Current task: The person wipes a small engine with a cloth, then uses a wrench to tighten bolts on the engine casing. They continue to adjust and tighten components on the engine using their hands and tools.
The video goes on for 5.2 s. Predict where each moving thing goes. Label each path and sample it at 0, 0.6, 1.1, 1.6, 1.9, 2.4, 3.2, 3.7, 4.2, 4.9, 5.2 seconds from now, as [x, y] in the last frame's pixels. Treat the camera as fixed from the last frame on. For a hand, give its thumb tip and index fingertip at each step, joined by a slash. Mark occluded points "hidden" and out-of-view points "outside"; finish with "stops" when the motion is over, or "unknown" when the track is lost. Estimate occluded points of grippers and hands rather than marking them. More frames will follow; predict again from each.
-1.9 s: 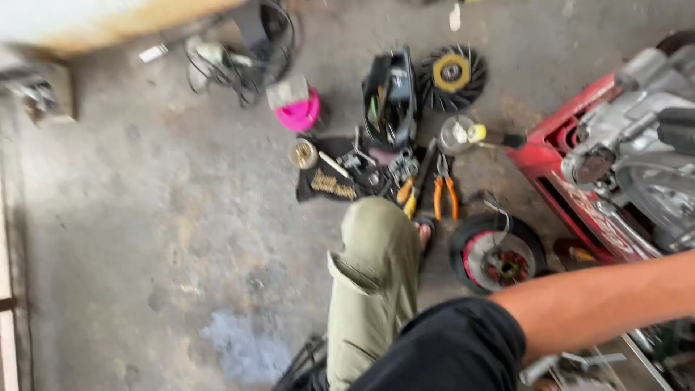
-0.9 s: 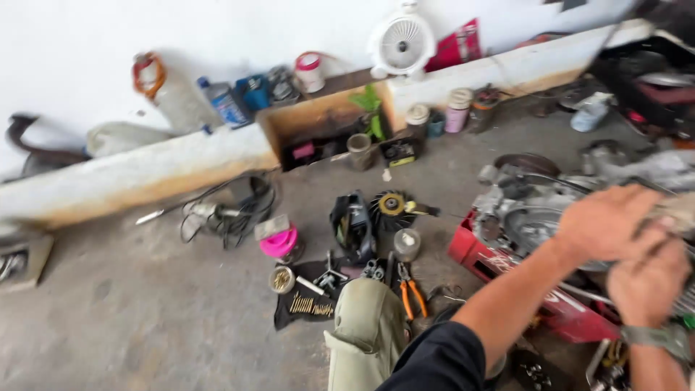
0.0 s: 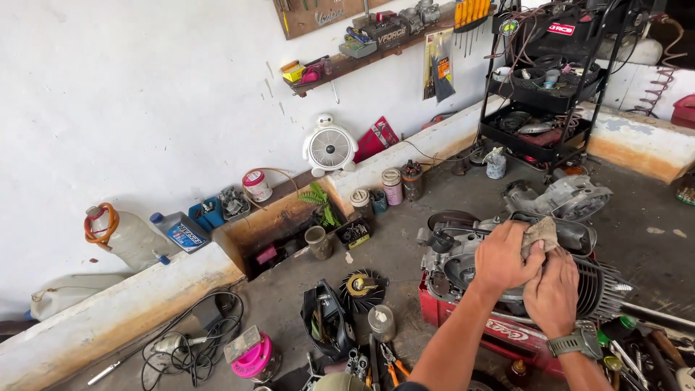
beige cloth rag: [541, 234] [557, 264] [558, 242] [553, 246] [551, 246] [554, 248] [555, 252] [561, 290] [501, 334] [451, 293] [444, 290]
left hand: [538, 245]/[526, 229] [542, 254]/[529, 238] [552, 246]/[535, 229] [549, 251]/[534, 231] [548, 251]/[535, 232] [548, 251]/[534, 232] [550, 251]/[531, 235] [541, 281]/[528, 260] [495, 319]/[484, 315] [442, 284]/[434, 284] [435, 282]/[430, 280]
right hand: [537, 269]/[546, 250] [616, 312]/[599, 302] [638, 338]/[629, 316] [560, 294]/[567, 260] [554, 299]/[562, 262] [567, 316]/[573, 273] [636, 373]/[640, 336] outside/[692, 383] outside outside outside/[662, 355]

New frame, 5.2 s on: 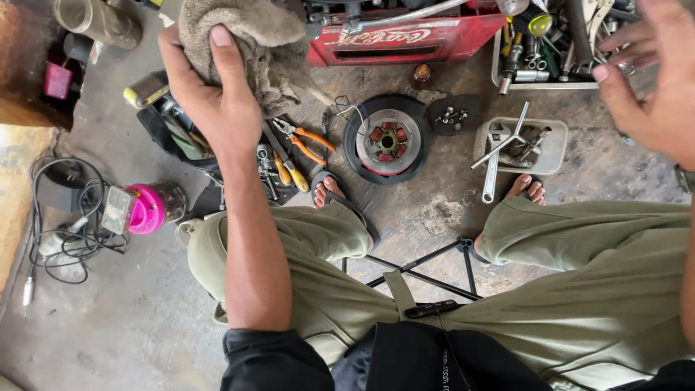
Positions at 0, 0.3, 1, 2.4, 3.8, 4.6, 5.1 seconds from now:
beige cloth rag: [250, 46] [258, 64] [346, 70] [422, 140] [510, 98] [540, 66] [606, 47]
left hand: [216, 38]/[212, 33] [215, 44]/[205, 22] [340, 59]/[321, 55] [425, 113]/[421, 116] [373, 77]/[381, 71] outside outside/[388, 8]
right hand: [597, 65]/outside [481, 153]/[470, 103] [451, 193]/[424, 156] [468, 189]/[444, 158] [522, 115]/[521, 86] [549, 88]/[557, 52] [617, 50]/[626, 42]

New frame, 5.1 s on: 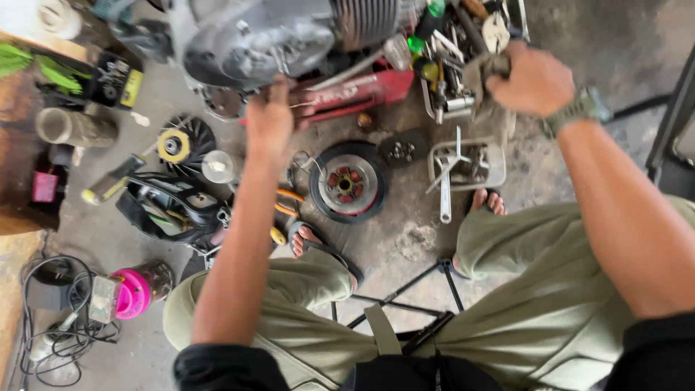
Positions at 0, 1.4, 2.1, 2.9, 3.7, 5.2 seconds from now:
beige cloth rag: [483, 81] [457, 56] stops
Y-shaped socket wrench: [456, 157] [465, 150] [255, 233] [258, 196] [247, 182] [252, 172]
left hand: [282, 78]/[299, 85] [331, 168]/[331, 164] [257, 161]/[277, 161] [254, 194]/[240, 176] [255, 213]/[245, 207] [292, 204]/[265, 171]
right hand: [496, 81]/[504, 73] [468, 129]/[470, 139] [300, 176]/[327, 157] [283, 167]/[298, 180] [269, 155]/[275, 176] [272, 158]/[279, 163]

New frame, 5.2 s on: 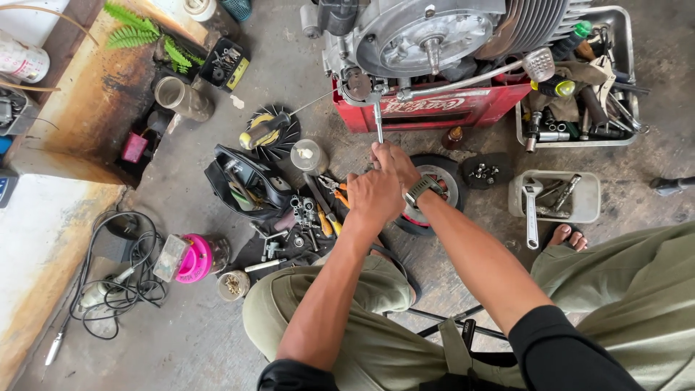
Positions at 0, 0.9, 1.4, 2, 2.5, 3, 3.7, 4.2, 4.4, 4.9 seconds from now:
Y-shaped socket wrench: [381, 150] [383, 153] [385, 159] [384, 148] [384, 147] [381, 162] [344, 166] [321, 159] [315, 162] [320, 158]
left hand: [401, 191]/[380, 155] [393, 192]/[379, 157] [361, 137]/[361, 132] [386, 124]/[377, 123] [384, 123]/[382, 125] [368, 128]/[368, 133] [344, 147]/[340, 154] [340, 151]/[335, 163] [342, 158]/[333, 176] [348, 172]/[338, 184]
right hand: [370, 152]/[372, 159] [372, 154]/[379, 160] [377, 150]/[378, 160] [376, 150]/[381, 154] [382, 148]/[387, 158] [380, 155]/[386, 169] [361, 167]/[356, 162] [345, 168]/[341, 159] [335, 163]/[334, 165] [355, 150]/[347, 150]

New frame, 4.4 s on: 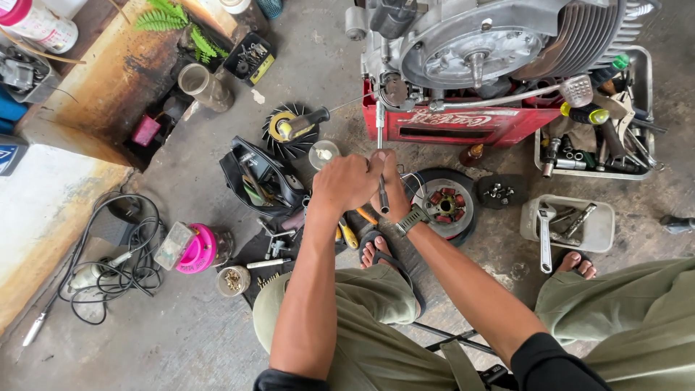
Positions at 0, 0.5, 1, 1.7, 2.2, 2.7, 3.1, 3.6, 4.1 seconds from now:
Y-shaped socket wrench: [380, 163] [380, 160] [396, 167] [557, 176] [577, 203] [547, 216] [565, 210] [568, 211] [576, 209]
left hand: [382, 164]/[366, 181] [388, 178]/[371, 189] [359, 145]/[355, 158] [414, 167]/[397, 170] [473, 173]/[457, 176] [471, 176]/[461, 180] [475, 184]/[461, 184] [481, 181]/[472, 180] [491, 180]/[482, 175]
right hand: [367, 168]/[366, 170] [384, 158]/[374, 157] [391, 169]/[385, 167] [548, 191]/[538, 186] [580, 215]/[587, 216] [547, 214]/[549, 214] [556, 210]/[561, 209] [552, 209]/[554, 208] [564, 149]/[559, 132]

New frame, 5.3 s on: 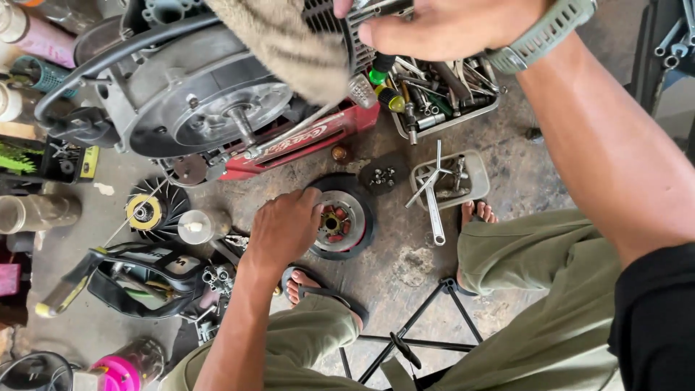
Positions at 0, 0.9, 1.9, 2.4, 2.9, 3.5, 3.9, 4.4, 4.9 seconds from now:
beige cloth rag: [288, 46] [295, 85] stops
short metal socket wrench: [459, 172] [459, 172] [459, 172] [459, 172] [459, 172] [457, 182] [420, 174] [230, 223] [203, 203]
left hand: [317, 207]/[313, 198] [329, 208]/[326, 196] [323, 212]/[322, 203] [320, 214]/[320, 203] [320, 216]/[320, 206] [320, 219]/[319, 210] [315, 220]/[312, 211] [236, 256]/[227, 244] [203, 251]/[213, 250]
right hand: outside [487, 157]/[478, 160] [444, 172]/[447, 175] [425, 178]/[427, 185] [424, 180]/[433, 186] [453, 178]/[457, 176] [409, 168]/[418, 167] [221, 225]/[223, 217] [201, 194]/[204, 202]

